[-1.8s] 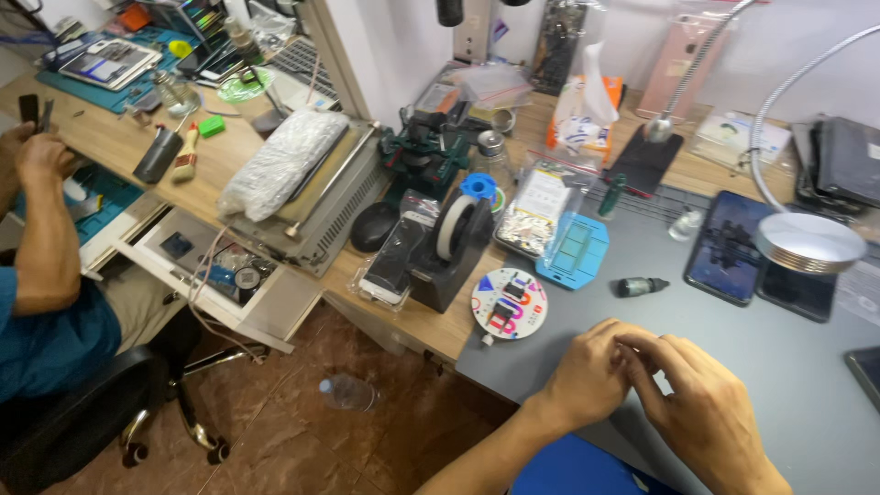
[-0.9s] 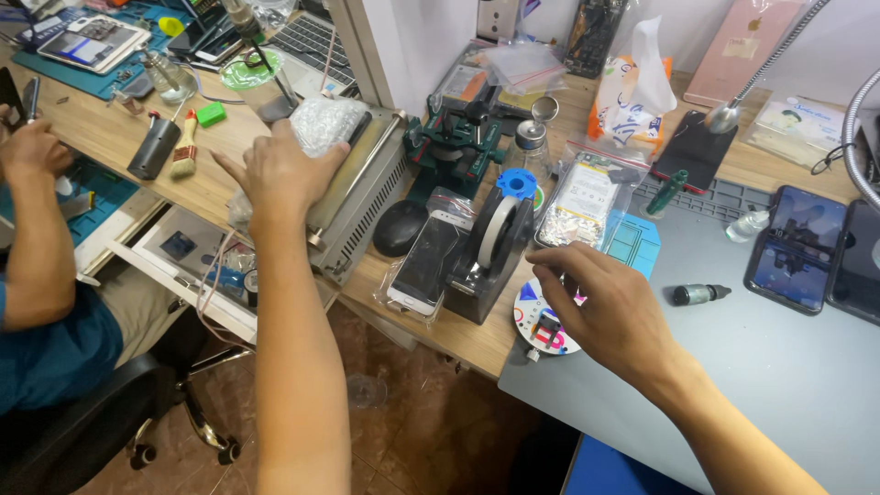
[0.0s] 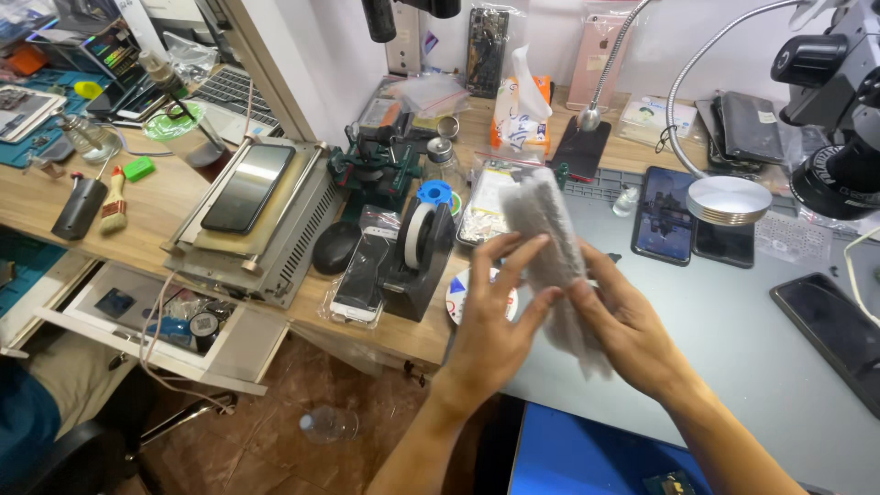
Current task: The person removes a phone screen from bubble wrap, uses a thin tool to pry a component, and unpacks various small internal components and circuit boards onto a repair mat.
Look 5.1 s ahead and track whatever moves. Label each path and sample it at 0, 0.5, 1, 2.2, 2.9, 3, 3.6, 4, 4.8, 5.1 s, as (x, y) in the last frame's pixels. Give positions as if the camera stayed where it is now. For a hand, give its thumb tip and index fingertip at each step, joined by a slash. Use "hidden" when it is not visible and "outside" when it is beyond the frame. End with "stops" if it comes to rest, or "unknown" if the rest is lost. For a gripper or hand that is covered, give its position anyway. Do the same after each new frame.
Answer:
bubble wrap: (553, 261) (678, 327) (709, 334) (746, 361) (721, 406) (730, 409) (709, 397) (724, 391) (728, 381) (724, 379)
black and gold craft knife: hidden hidden hidden hidden outside outside outside outside (854, 466) (853, 467)
left hand: (558, 289)/(545, 236) (687, 340)/(672, 318) (730, 361)/(706, 345) (742, 352)/(748, 343) (750, 402)/(762, 365) (756, 406)/(769, 362) (722, 398)/(732, 366) (729, 393)/(731, 366) (720, 364)/(716, 360) (727, 365)/(723, 363)
right hand: (566, 283)/(554, 239) (704, 317)/(657, 280) (730, 321)/(690, 287) outside outside outside outside outside (789, 406)/(775, 384) (787, 407)/(778, 391)

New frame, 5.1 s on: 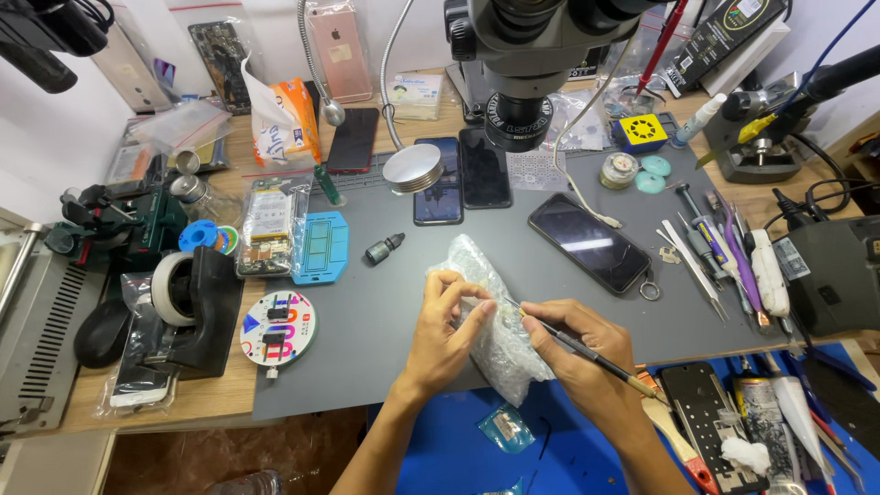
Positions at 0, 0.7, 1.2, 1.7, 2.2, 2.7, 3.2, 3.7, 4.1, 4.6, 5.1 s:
bubble wrap: (492, 316) (493, 318) (498, 316) (491, 306) (494, 298) (495, 291) (496, 286) (495, 287) (497, 285) (496, 304) (498, 306)
black and gold craft knife: (584, 352) (580, 343) (608, 356) (594, 362) (682, 394) (615, 415) (615, 408) (611, 417) (615, 416) (700, 365) (675, 295)
left hand: (491, 304)/(491, 302) (493, 305)/(492, 300) (475, 304)/(474, 309) (532, 378)/(541, 328) (501, 323)/(500, 315) (507, 318)/(503, 316) (514, 319)/(507, 318) (505, 316)/(501, 316) (507, 318)/(503, 316) (522, 355)/(507, 336) (526, 373)/(512, 365)
right hand: (527, 325)/(521, 312) (526, 318)/(524, 311) (549, 310)/(548, 307) (555, 346)/(552, 326) (628, 341)/(599, 295) (553, 349)/(556, 335) (550, 345)/(549, 339) (546, 347)/(547, 347) (548, 345)/(547, 338) (643, 336)/(636, 389) (598, 320)/(587, 315)

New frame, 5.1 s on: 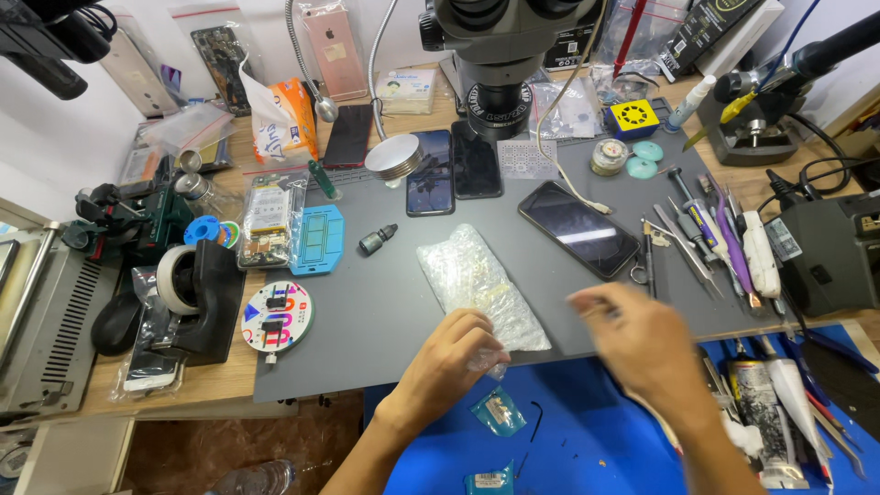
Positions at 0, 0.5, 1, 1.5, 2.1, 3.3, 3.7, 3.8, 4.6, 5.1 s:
bubble wrap: (481, 293) (481, 313) (499, 351) (481, 361) (478, 334) (490, 297) (472, 285) (481, 288) (487, 310) (443, 301)
black OG Plus screen box: hidden hidden hidden (514, 365) (514, 334) (494, 291) (488, 264) stops
left hand: (509, 358)/(495, 349) (437, 340)/(424, 337) (470, 304)/(461, 298) (444, 296)/(432, 265) (443, 274)/(450, 252) (484, 286)/(476, 258) (488, 291)/(443, 245) (475, 283)/(443, 246) (492, 296)/(475, 258) (416, 323)/(429, 288)
right hand: (581, 306)/(573, 302) (524, 307)/(531, 293) (494, 342)/(520, 275) (526, 323)/(507, 308) (505, 297)/(500, 285) (510, 279)/(504, 266) (515, 286)/(513, 259) (536, 274)/(527, 254) (510, 287)/(541, 241) (491, 266)/(478, 257)

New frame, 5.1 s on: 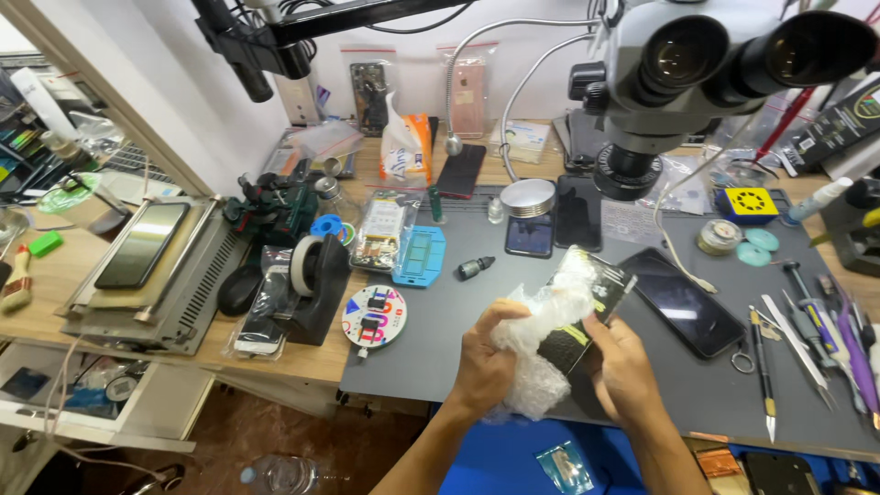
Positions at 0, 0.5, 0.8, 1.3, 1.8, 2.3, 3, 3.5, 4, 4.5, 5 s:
bubble wrap: (539, 337) (526, 370) (536, 394) (536, 341) (386, 373) (340, 403) hidden hidden hidden hidden hidden
black OG Plus screen box: (588, 313) (605, 325) (605, 326) (605, 326) (605, 326) (605, 326) (607, 327) (565, 320) (565, 341) (595, 365) (593, 366)
black and gold craft knife: (763, 371) (763, 371) (763, 371) (763, 371) (763, 371) (763, 371) (763, 371) (763, 371) (764, 347) (785, 371) (854, 477)
left hand: (507, 352)/(530, 321) (502, 414)/(514, 378) (537, 408)/(539, 396) (527, 368)/(514, 299) (386, 398)/(354, 337) (331, 381)/(330, 363) (488, 337)/(497, 316) (625, 348)/(557, 256) (617, 371)/(566, 292) (645, 409)/(613, 317) (643, 407)/(601, 323)
right hand: (587, 315)/(572, 303) (615, 313)/(646, 285) (550, 386)/(534, 314) (545, 357)/(554, 332) (409, 388)/(379, 348) (368, 440)/(346, 398) (602, 319)/(644, 300) (585, 359)/(588, 338) (748, 368)/(749, 352) (794, 404)/(803, 386) (793, 432)/(793, 425)

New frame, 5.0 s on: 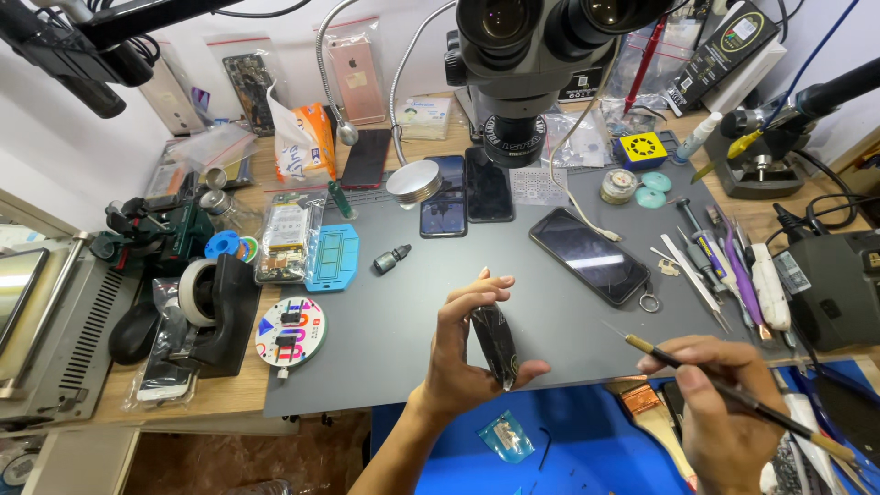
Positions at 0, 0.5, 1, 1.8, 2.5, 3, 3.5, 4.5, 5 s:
black OG Plus screen box: (494, 344) (496, 338) (503, 338) (511, 343) (503, 357) (518, 339) (521, 343) (559, 314) (510, 405)
black and gold craft knife: (736, 395) (603, 427) (575, 436) (583, 433) (686, 280) (694, 279) stops
left hand: (545, 374)/(493, 300) (542, 364)/(483, 326) (548, 356)/(492, 316) (551, 348)/(497, 322) (552, 375)/(514, 308) (565, 355)/(536, 303) (553, 346)/(530, 312) (560, 356)/(568, 279) (513, 343)/(588, 375)
right hand: (683, 365)/(683, 358) (556, 389)/(552, 368) (539, 401)/(538, 389) (540, 385)/(543, 373) (669, 287)/(682, 333) (542, 375)/(540, 350) (563, 352)/(557, 340) (661, 281)/(625, 290) (604, 282)/(589, 287)

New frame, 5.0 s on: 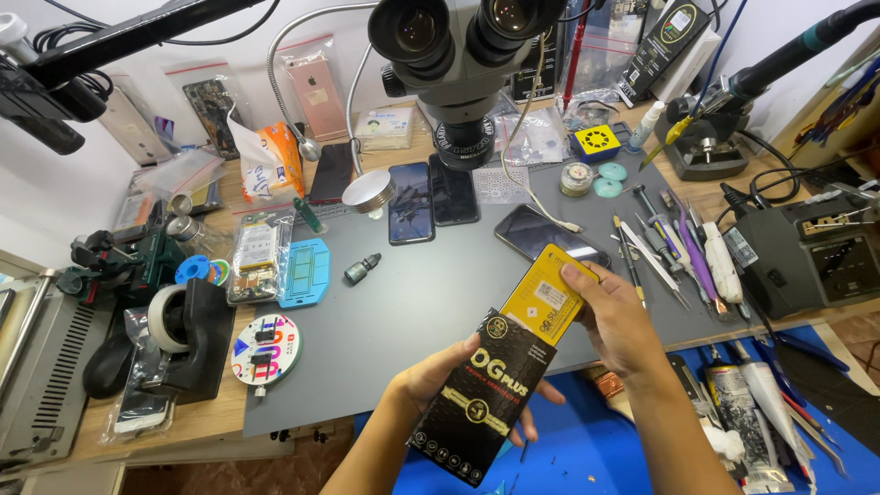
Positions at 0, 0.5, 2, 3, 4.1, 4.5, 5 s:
black OG Plus screen box: (481, 399) (470, 411) (448, 358) stops
yellow-backed phone screen: (542, 302) (568, 276) (448, 298) stops
clear zip bag with a phone screen: (180, 176) (180, 176) (180, 176) (206, 177) (228, 193) (324, 341) (433, 403)
left hand: (478, 338)/(554, 362) (472, 373)/(534, 392) (369, 322)/(375, 306) (380, 348)/(375, 322) (341, 324)/(346, 302) (324, 334)/(359, 307) (420, 392)/(444, 363)
right hand: (566, 271)/(554, 277) (610, 237)/(599, 236) (334, 279)/(331, 269) (233, 188)/(246, 188) (267, 201)/(268, 191) (370, 377)/(373, 331) (464, 315)/(460, 322)

